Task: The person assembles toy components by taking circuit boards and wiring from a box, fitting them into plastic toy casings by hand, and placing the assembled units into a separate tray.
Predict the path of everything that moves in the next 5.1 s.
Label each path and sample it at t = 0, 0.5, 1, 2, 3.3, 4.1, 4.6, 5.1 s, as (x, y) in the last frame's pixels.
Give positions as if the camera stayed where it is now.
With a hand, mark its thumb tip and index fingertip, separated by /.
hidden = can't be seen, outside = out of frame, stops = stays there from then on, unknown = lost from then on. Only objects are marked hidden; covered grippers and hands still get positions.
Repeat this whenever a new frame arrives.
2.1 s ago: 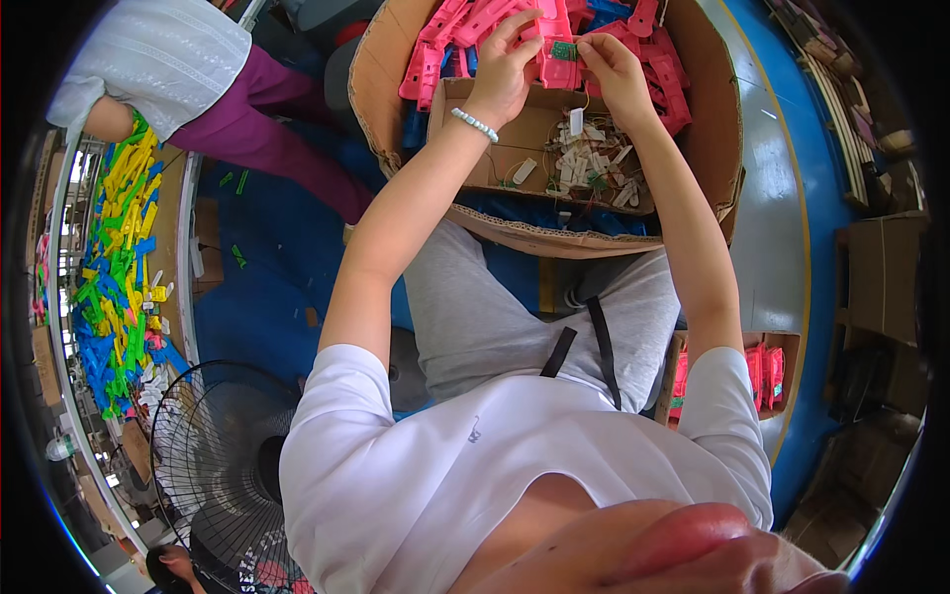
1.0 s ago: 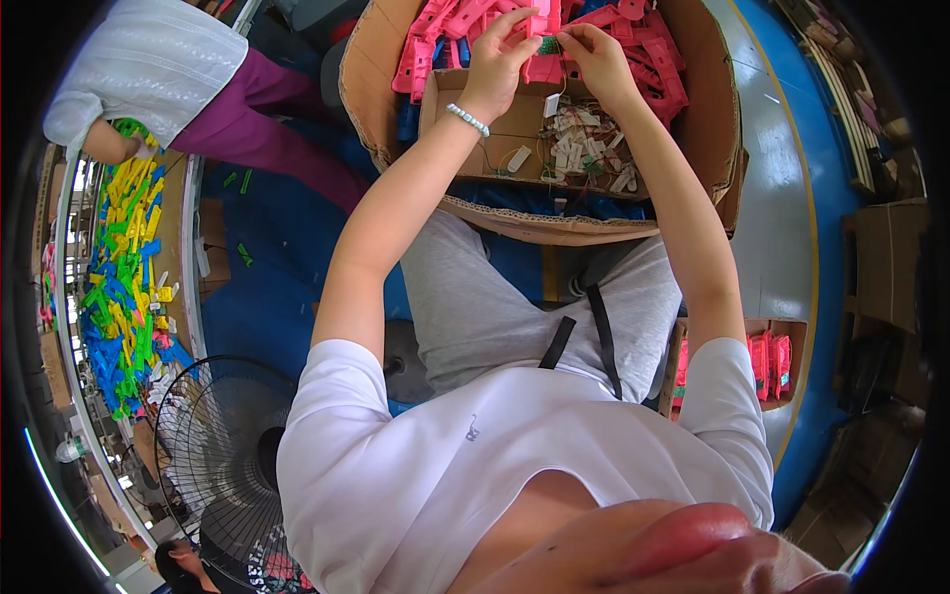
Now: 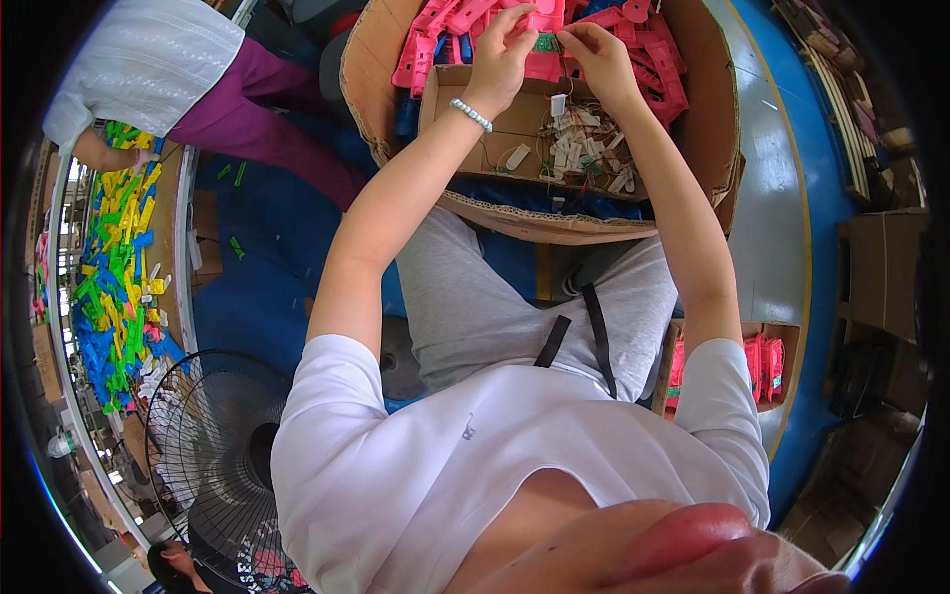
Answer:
pink plastic toy casing: (545, 36) (548, 35) (553, 31) hidden (520, 43) (514, 25) (520, 26) (541, 36)
green circuit board with wires: (546, 42) (548, 41) hidden hidden hidden hidden (570, 32) (557, 34)
left hand: (536, 27)/(534, 9) (538, 27)/(541, 8) (546, 41)/(550, 17) (500, 15)/outside (514, 20)/(520, 4) (512, 28)/(511, 8) (514, 22)/(519, 5) (543, 36)/(553, 25)
right hand: (560, 33)/(558, 32) (565, 32)/(561, 31) (561, 32)/(563, 32) (542, 133)/(535, 119) (548, 147)/(540, 132) (558, 104)/(547, 101) (582, 34)/(573, 20) (573, 35)/(569, 22)

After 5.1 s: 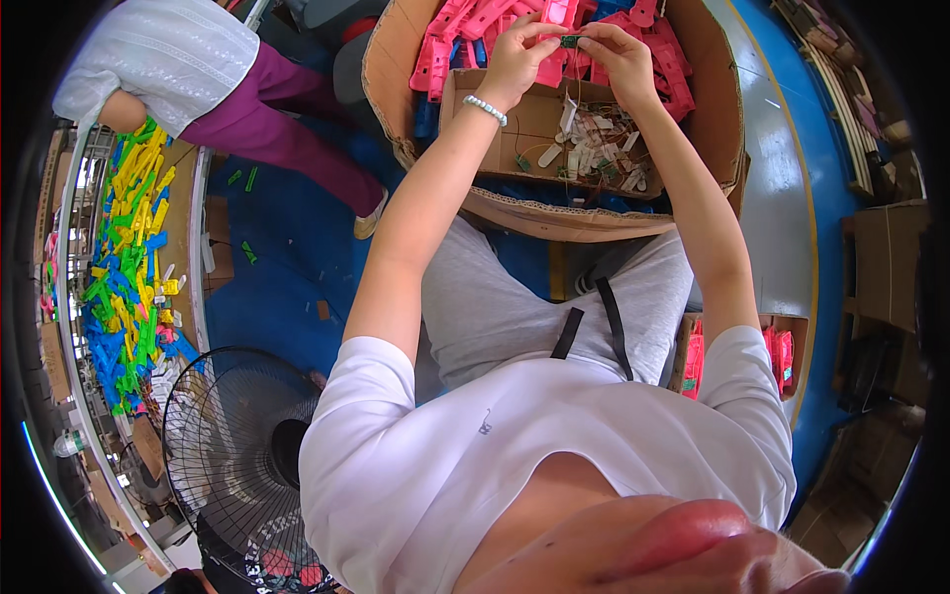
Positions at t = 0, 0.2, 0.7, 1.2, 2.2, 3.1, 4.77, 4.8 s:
pink plastic toy casing: (555, 42) (558, 42) (539, 33) (534, 36) (556, 32) (555, 35) (540, 36) (538, 36)
green circuit board with wires: (570, 40) (570, 40) (562, 33) (565, 32) (556, 41) (552, 42) (539, 28) (537, 28)
left hand: (557, 42)/(566, 31) (561, 43)/(568, 32) (550, 34)/(548, 27) (523, 28)/(539, 19) (548, 29)/(558, 17) (543, 24)/(548, 15) (518, 19)/(516, 7) (523, 19)/(521, 8)
right hand: (584, 40)/(581, 28) (584, 41)/(580, 32) (578, 36)/(573, 28) (584, 31)/(578, 30) (570, 36)/(569, 34) (568, 36)/(567, 29) (573, 60)/(575, 65) (574, 60)/(576, 65)

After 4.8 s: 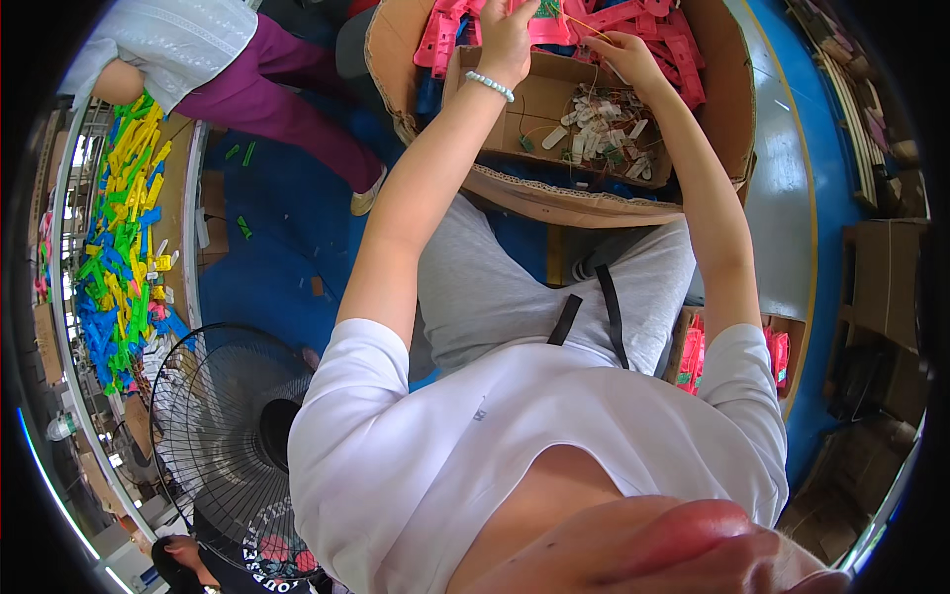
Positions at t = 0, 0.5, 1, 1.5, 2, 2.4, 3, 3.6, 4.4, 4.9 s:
pink plastic toy casing: (548, 15) (528, 23) (530, 24) (547, 40) (528, 29) (546, 40) (509, 20) (517, 18) (550, 12) (570, 39)
green circuit board with wires: (548, 7) (521, 18) (528, 24) (552, 49) (530, 30) (549, 54) (521, 27) (529, 28) (558, 32) (568, 55)
left hand: outside outside outside (554, 19)/(546, 8) outside (557, 20)/(550, 15) outside outside (570, 15)/(551, 8) (557, 5)/(554, 16)
right hand: (583, 43)/(585, 48) (582, 87)/(573, 75) (561, 77)/(561, 72) (580, 42)/(583, 35) (571, 85)/(565, 82) (588, 27)/(586, 16) (574, 65)/(554, 73) (548, 97)/(542, 97) (556, 102)/(563, 93) (616, 9)/(614, 3)

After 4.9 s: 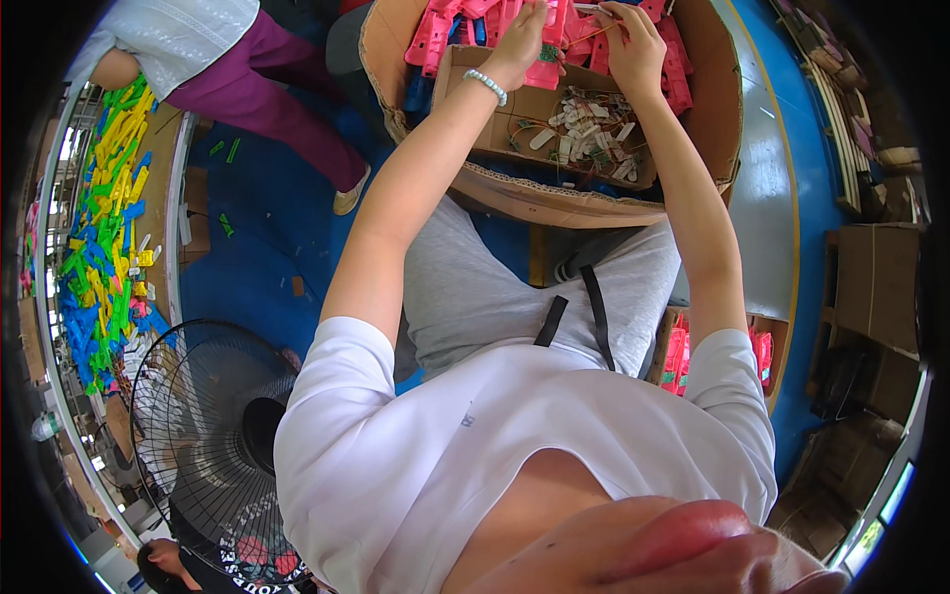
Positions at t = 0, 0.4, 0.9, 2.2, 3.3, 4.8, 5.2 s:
pink plastic toy casing: (551, 39) (543, 49) (557, 49) (582, 46) (568, 22) (556, 71) (699, 226)
green circuit board with wires: (549, 53) (538, 65) (548, 66) (565, 67) (562, 44) (560, 62) (697, 214)
left hand: (539, 4)/(535, 15) (542, 17)/(554, 26) (561, 18)/(575, 36) (570, 8)/(602, 52) (565, 5)/outside (574, 26)/(573, 29) (571, 74)/(574, 58)
right hand: (600, 8)/(598, 2) (585, 4)/(581, 0) (591, 6)/outside (613, 6)/outside (567, 25)/(568, 5) (584, 27)/(578, 17) (741, 16)/outside

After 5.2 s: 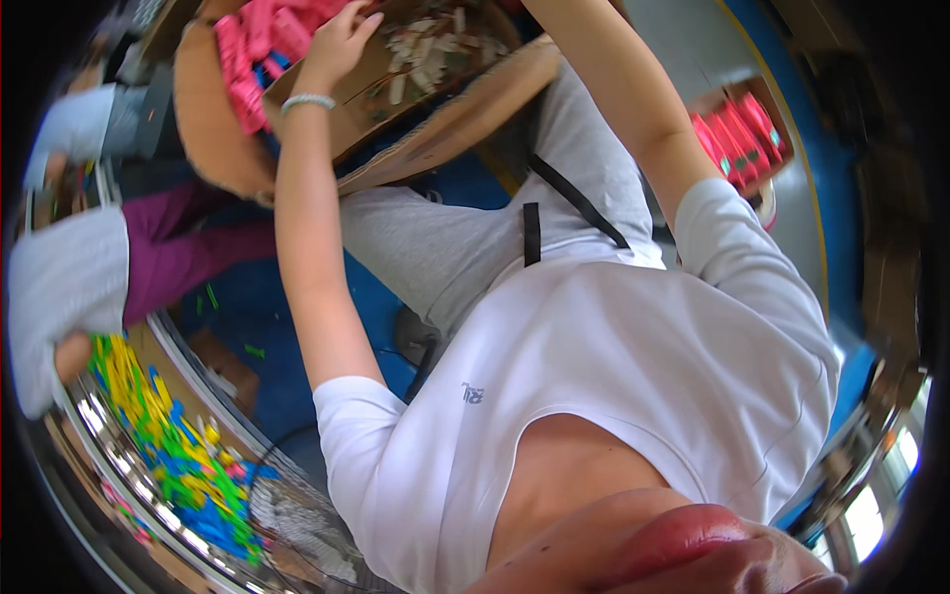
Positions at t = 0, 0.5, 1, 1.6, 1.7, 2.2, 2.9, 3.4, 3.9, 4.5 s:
pink plastic toy casing: (587, 40) (758, 123) (761, 124) (760, 121) (754, 113) (764, 125) stops
green circuit board with wires: (595, 36) (772, 133) (773, 135) (771, 133) (766, 125) hidden hidden hidden hidden hidden
green circuit board with wires: hidden hidden hidden hidden hidden hidden (363, 50) outside (362, 0) (367, 15)
left hand: (377, 15)/(370, 2) (399, 28)/(383, 37) (394, 41)/(387, 39) (396, 51)/(391, 45) (394, 55)/(387, 47) (392, 65)/(399, 56) (367, 56)/(367, 46) outside (352, 4)/(353, 1) outside

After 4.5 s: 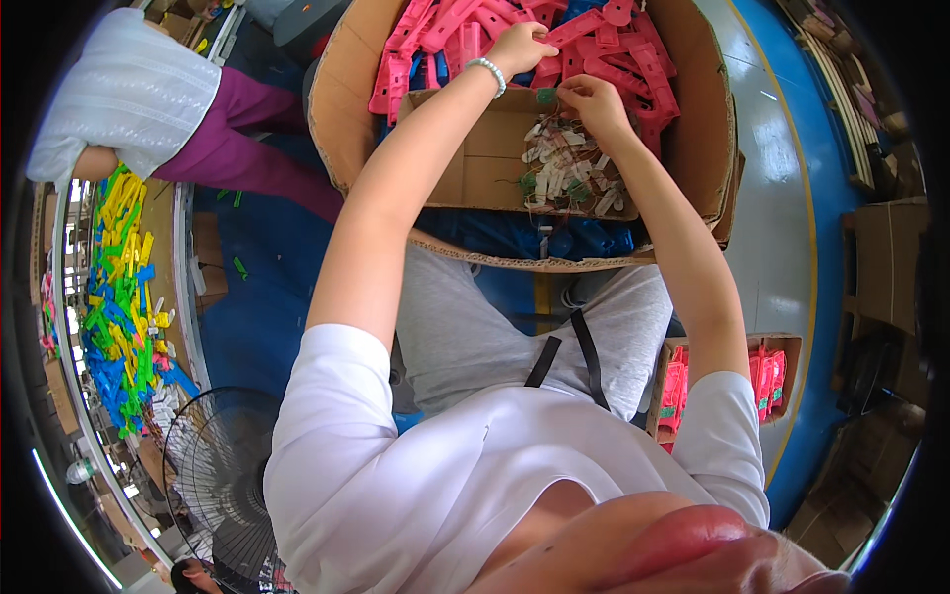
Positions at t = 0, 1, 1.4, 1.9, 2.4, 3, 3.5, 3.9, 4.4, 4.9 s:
green circuit board with wires: (546, 97) (566, 55) (559, 69) (559, 70) (556, 68) (550, 70) (510, 64) (553, 114) (564, 116) (572, 116)
pink plastic toy casing: (546, 62) (568, 50) (561, 58) (561, 61) (558, 63) (550, 63) (504, 55) (562, 101) (573, 100) (581, 101)
left hand: (559, 51)/(544, 28) (576, 87)/(566, 23) (552, 53)/(564, 33) (548, 55)/(557, 33) (549, 45)/(554, 30) (538, 42)/outside (496, 34)/(509, 28) (561, 71)/(580, 85) (568, 71)/(588, 85) (575, 72)/(596, 86)
right hand: (558, 89)/(557, 89) (585, 56)/(578, 51) (579, 64)/(572, 60) (579, 63)/(581, 51) (577, 62)/(575, 56) (577, 61)/(570, 61) (571, 103)/(570, 91) (600, 54)/(603, 45) (609, 49)/(619, 47) (617, 49)/(622, 47)

